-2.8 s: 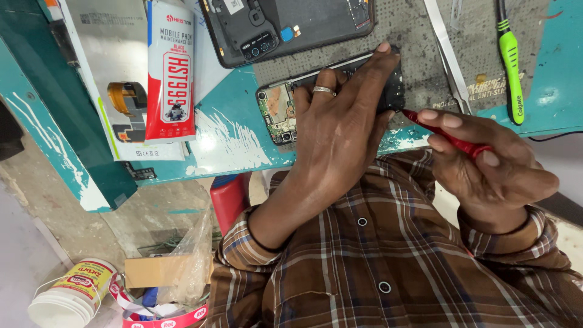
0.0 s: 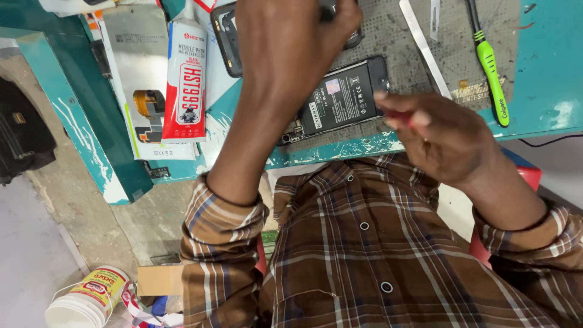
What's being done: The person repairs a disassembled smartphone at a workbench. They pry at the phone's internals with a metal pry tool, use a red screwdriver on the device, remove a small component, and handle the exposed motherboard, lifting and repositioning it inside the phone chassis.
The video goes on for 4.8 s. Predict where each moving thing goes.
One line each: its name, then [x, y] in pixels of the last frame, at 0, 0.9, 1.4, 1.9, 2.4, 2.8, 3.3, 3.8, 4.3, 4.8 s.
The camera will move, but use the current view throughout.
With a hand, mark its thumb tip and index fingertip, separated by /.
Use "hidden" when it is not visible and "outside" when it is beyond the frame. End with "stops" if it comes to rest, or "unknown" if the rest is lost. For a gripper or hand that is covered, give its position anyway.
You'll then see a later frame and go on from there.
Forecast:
red screwdriver: [405, 118] [417, 124] [437, 120] [477, 146] [469, 139] [465, 135] [442, 49] [422, 50] [398, 60] [409, 45]
left hand: [348, 3]/[337, 4] [358, 182]/[341, 175] [371, 165]/[356, 150] [373, 165]/[360, 147] [375, 163]/[361, 145] [378, 159]/[362, 141] [384, 72]/[371, 40] [383, 77]/[355, 27] [383, 73]/[350, 14] [259, 68]/[240, 25]
right hand: [388, 128]/[422, 118] [391, 122]/[423, 117] [413, 120]/[482, 107] [436, 149]/[539, 131] [431, 153]/[535, 131] [426, 150]/[524, 117] [416, 64]/[493, 32] [401, 64]/[456, 32] [393, 70]/[421, 56] [394, 69]/[435, 36]

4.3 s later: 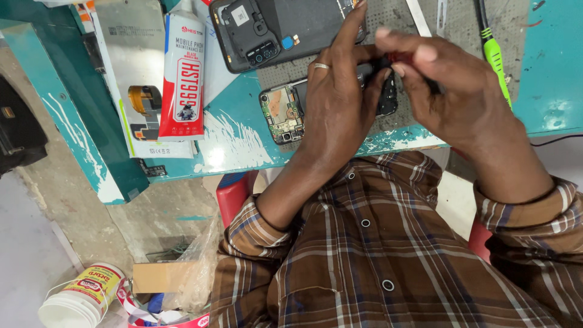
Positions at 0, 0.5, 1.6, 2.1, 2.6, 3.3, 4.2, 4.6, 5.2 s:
red screwdriver: [404, 57] [413, 43] [411, 42] [411, 42] [479, 22] [479, 24] [450, 40] stops
black motherboard cover with camera lenses: [250, 34] [254, 35] [256, 30] [252, 30] [244, 32] [279, 82] [239, 127] [231, 126] [226, 122]
left hand: [385, 70]/[354, 9] [259, 64]/[240, 19] [261, 64]/[250, 11] [234, 18]/[211, 10] [238, 21]/[215, 15] [266, 74]/[238, 28] [237, 113]/[206, 79] [236, 132]/[225, 120] [258, 134]/[244, 127]
right hand: [396, 68]/[428, 54] [397, 67]/[442, 33] [395, 58]/[427, 30] [417, 50]/[434, 26] [491, 57]/[498, 40] [491, 54]/[488, 42] [398, 65]/[398, 57] [340, 28]/[337, 23] [341, 10]/[345, 17]

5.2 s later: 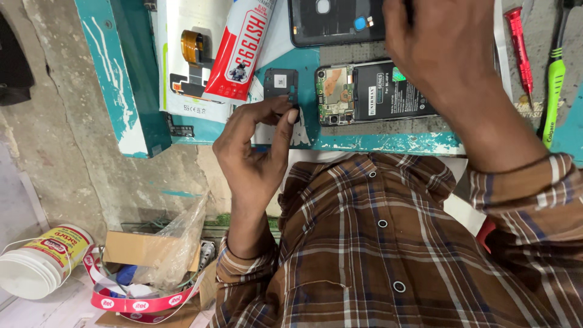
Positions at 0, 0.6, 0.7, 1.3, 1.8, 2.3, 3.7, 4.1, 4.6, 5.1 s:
green phone motherboard: [336, 93] [340, 94] [341, 92] [338, 86] [340, 92] [363, 91] [370, 84] [379, 87] [381, 90] [384, 94]
tiny camera module: hidden [400, 71] [400, 71] [390, 75] [385, 77] [416, 64] [409, 74] [401, 71] [397, 62] [400, 60]
left hand: [291, 113]/[280, 102] [307, 115]/[321, 86] [308, 110]/[320, 88] [309, 114]/[339, 73] [316, 124]/[328, 90] [374, 125]/[354, 100] [384, 123]/[375, 98] [378, 127]/[373, 92] [379, 125]/[381, 81] [387, 127]/[388, 88]
right hand: [403, 3]/[405, 10] [410, 68]/[420, 61] [412, 71]/[421, 62] [400, 74]/[409, 68] [395, 74]/[401, 73] [427, 65]/[429, 54] [423, 73]/[416, 68] [413, 70]/[416, 54] [412, 55]/[411, 44] [410, 60]/[419, 48]

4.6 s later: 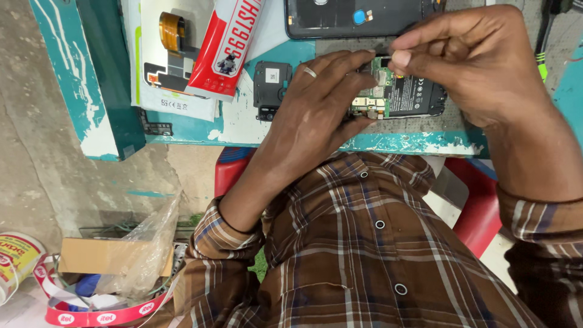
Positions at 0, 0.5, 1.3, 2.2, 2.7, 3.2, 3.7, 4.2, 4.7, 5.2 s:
right hand: [403, 54]/[401, 42] [400, 59]/[408, 47] [393, 63]/[395, 38] [402, 66]/[401, 38] [401, 65]/[400, 36] [392, 58]/[394, 46] [389, 66]/[393, 49] [396, 61]/[393, 49] [402, 42]/[406, 34] [410, 57]/[415, 50]

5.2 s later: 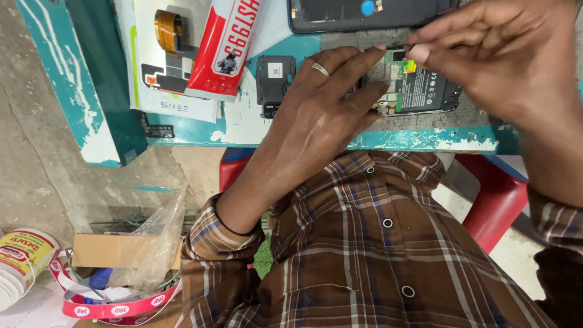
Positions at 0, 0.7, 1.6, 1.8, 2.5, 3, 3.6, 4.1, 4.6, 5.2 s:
green phone motherboard: [388, 83] [386, 84] [399, 88] [400, 87] [400, 87] [400, 88] [400, 89] [399, 89] [385, 91] [345, 80]
tiny camera module: [404, 53] [397, 58] [400, 61] [402, 60] [400, 60] [402, 55] [396, 58] [401, 55] [423, 46] [430, 56]
left hand: [375, 122]/[379, 85] [368, 111]/[375, 89] [372, 104]/[386, 65] [371, 104]/[386, 64] [376, 101]/[387, 66] [373, 101]/[385, 67] [378, 102]/[387, 69] [371, 107]/[383, 73] [379, 117]/[384, 52] [342, 118]/[296, 15]
right hand: [421, 47]/[427, 39] [412, 57]/[420, 45] [419, 65]/[413, 34] [420, 63]/[412, 32] [412, 54]/[416, 37] [415, 48]/[421, 29] [412, 53]/[415, 29] [417, 50]/[422, 39] [443, 32]/[444, 23] [448, 44]/[449, 29]

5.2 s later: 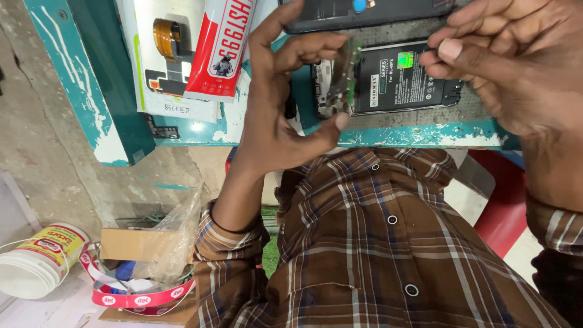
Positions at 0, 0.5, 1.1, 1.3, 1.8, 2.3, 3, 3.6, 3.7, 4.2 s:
green phone motherboard: [343, 77] [334, 66] [416, 113] [419, 117] [413, 115] [419, 117] [419, 122] [417, 121] [418, 124] [413, 121]
tiny camera module: [435, 49] [435, 53] [449, 99] [454, 98] [454, 103] [445, 114] [442, 120] [439, 120] [439, 124] hidden
left hand: [343, 115]/[290, 15] [354, 84]/[335, 29] [415, 131]/[408, 96] [419, 125]/[420, 94] [415, 110]/[417, 97] [420, 119]/[431, 108] [430, 129]/[429, 117] [427, 131]/[424, 119] [427, 133]/[423, 120] [412, 113]/[415, 110]
right hand: [453, 35]/[454, 20] [448, 54]/[446, 40] [476, 107]/[523, 74] [475, 108]/[533, 76] [464, 111]/[507, 88] [447, 127]/[507, 124] [441, 137]/[494, 140] [434, 144]/[488, 145] [432, 146]/[488, 148] [442, 132]/[501, 93]

